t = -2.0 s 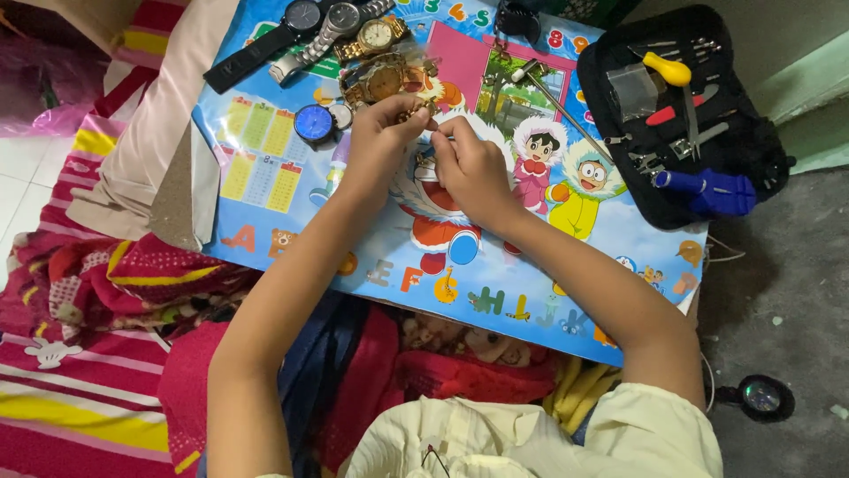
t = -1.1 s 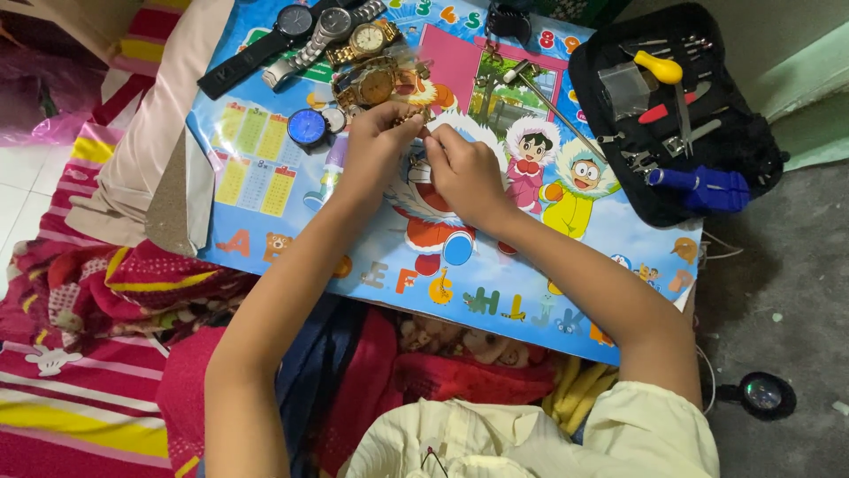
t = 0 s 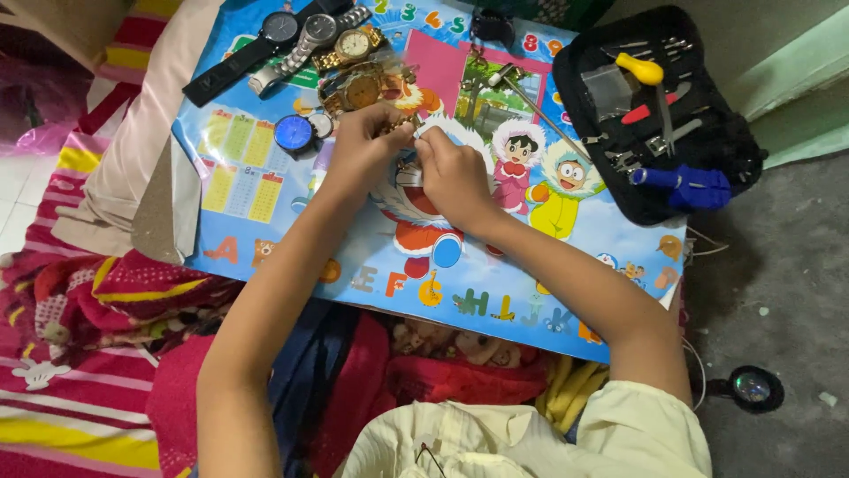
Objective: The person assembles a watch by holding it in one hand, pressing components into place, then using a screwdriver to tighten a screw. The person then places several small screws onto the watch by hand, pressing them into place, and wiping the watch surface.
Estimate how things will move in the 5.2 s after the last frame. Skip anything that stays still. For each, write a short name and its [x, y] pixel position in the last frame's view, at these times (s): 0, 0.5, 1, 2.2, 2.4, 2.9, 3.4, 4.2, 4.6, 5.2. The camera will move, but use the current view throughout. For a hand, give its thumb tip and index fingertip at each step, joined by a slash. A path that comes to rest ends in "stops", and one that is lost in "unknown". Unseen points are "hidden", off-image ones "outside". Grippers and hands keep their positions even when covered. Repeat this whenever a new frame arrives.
left hand: [410, 127]/[415, 128] [413, 130]/[414, 131] [415, 130]/[420, 131] [421, 114]/[425, 116] [413, 114]/[412, 113] [426, 131]/[423, 132] [423, 134]/[424, 134] [405, 110]/[407, 129] [429, 137]/[415, 116] [424, 129]/[424, 114]
right hand: [421, 137]/[421, 157] [420, 144]/[418, 170] [428, 141]/[429, 166] [440, 135]/[428, 160] [459, 132]/[450, 156] [431, 123]/[459, 138] [441, 112]/[455, 134] [443, 132]/[454, 129] [439, 124]/[454, 117] [433, 123]/[458, 127]

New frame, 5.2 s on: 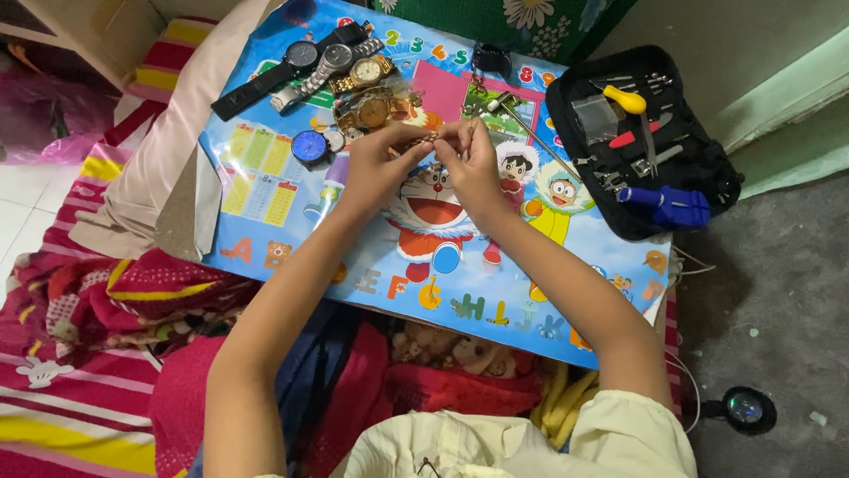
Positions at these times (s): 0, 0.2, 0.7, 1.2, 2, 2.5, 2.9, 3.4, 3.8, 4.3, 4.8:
left hand: [431, 145]/[432, 131] [427, 144]/[430, 133] [422, 140]/[422, 135] [417, 136]/[427, 136] [413, 131]/[424, 134] [416, 132]/[427, 137] [419, 142]/[421, 145] [420, 150]/[418, 156] stops
right hand: [440, 140]/[462, 145] [441, 140]/[464, 144] [449, 138]/[466, 147] [446, 152]/[443, 171] [428, 148]/[424, 153] [427, 148]/[425, 153] [428, 156]/[434, 159] [426, 165]/[434, 167] [425, 164]/[431, 167] [425, 162]/[432, 170] [430, 155]/[434, 161]

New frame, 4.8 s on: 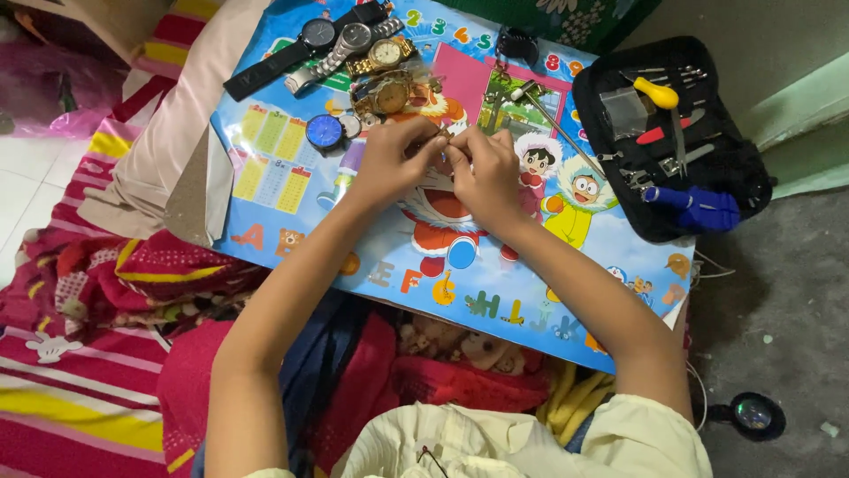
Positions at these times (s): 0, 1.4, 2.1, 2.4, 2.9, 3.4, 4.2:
left hand: [442, 142]/[439, 151] [445, 158]/[445, 158] [440, 130]/[442, 135] [437, 124]/[440, 132] [437, 123]/[440, 132] [434, 124]/[438, 132] [443, 132]/[441, 132]
right hand: [448, 145]/[452, 151] [450, 136]/[475, 149] [476, 124]/[493, 140] [457, 140]/[475, 138] [453, 146]/[466, 140] [454, 144]/[469, 142] [471, 126]/[482, 134]

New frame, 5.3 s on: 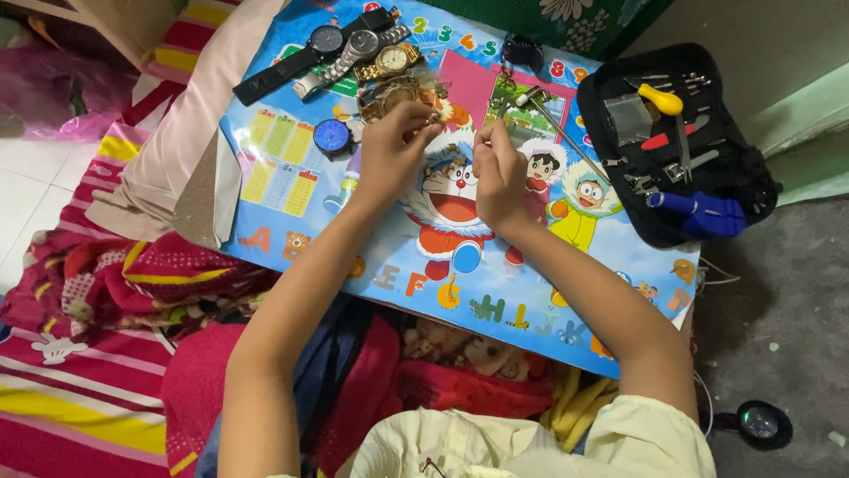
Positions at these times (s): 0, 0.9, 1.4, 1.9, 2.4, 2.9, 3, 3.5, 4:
small gold watch band link piece: [436, 117] [440, 121] [440, 120] [444, 126] [455, 132] [445, 116] [451, 124] [451, 129] [447, 113]
left hand: [442, 126]/[434, 114] [442, 120]/[444, 121] [440, 123]/[448, 131] [443, 127]/[450, 142] [457, 137]/[452, 144] [444, 121]/[450, 126] [446, 125]/[457, 121] [447, 119]/[453, 116] [438, 125]/[442, 112]
right hand: [481, 146]/[475, 154] [457, 146]/[444, 133] [454, 146]/[451, 147] [454, 146]/[452, 150] [461, 144]/[456, 150] [472, 141]/[464, 151] [476, 139]/[466, 152] [469, 140]/[459, 150] [456, 145]/[457, 143]

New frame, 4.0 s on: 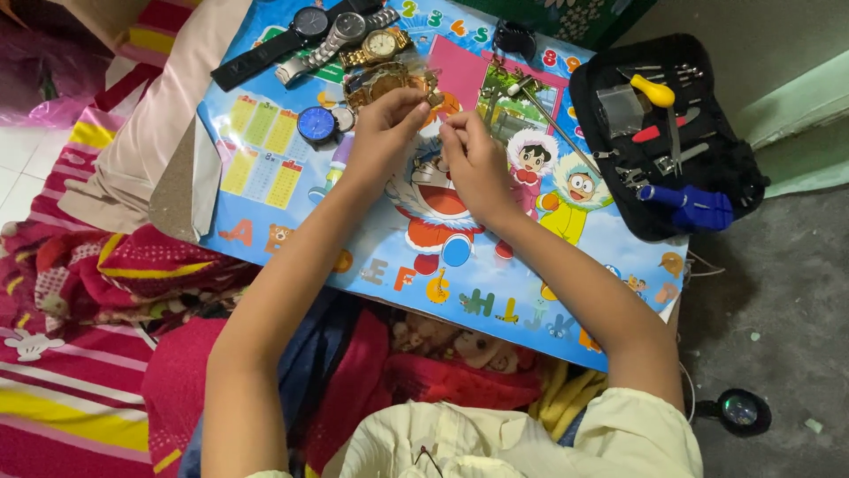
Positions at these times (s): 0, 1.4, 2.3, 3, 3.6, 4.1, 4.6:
small gold watch band link piece: [434, 100] [432, 117] [431, 122] [437, 125] [436, 122] [439, 122] [426, 112]
left hand: [425, 111]/[429, 99] [433, 131]/[433, 126] [427, 126]/[425, 130] [436, 130]/[435, 132] [434, 131]/[434, 138] [436, 128]/[437, 137] [424, 112]/[425, 131]
right hand: [444, 133]/[444, 131] [439, 141]/[438, 147] [438, 147]/[435, 151] [443, 141]/[439, 149] [446, 133]/[447, 136] stops

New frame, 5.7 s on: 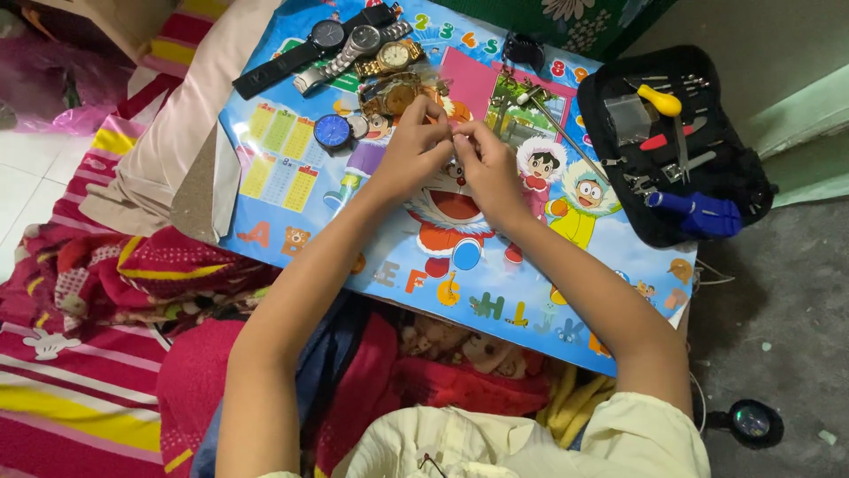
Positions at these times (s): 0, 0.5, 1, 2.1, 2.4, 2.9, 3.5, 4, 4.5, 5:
left hand: [446, 151]/[444, 159] [446, 153]/[438, 165] [447, 151]/[443, 163] [454, 150]/[436, 158] [442, 116]/[440, 149] [448, 115]/[469, 122] [385, 76]/[396, 75] [387, 81]/[403, 82] [422, 101]/[427, 103] [426, 112]/[428, 107]
right hand: [458, 140]/[446, 140] [465, 136]/[454, 142] [460, 142]/[450, 140] [465, 136]/[460, 127] [460, 141]/[455, 128] [448, 138]/[462, 132] [416, 176]/[411, 156] [410, 217]/[384, 181] [409, 201]/[406, 186] [439, 163]/[428, 157]

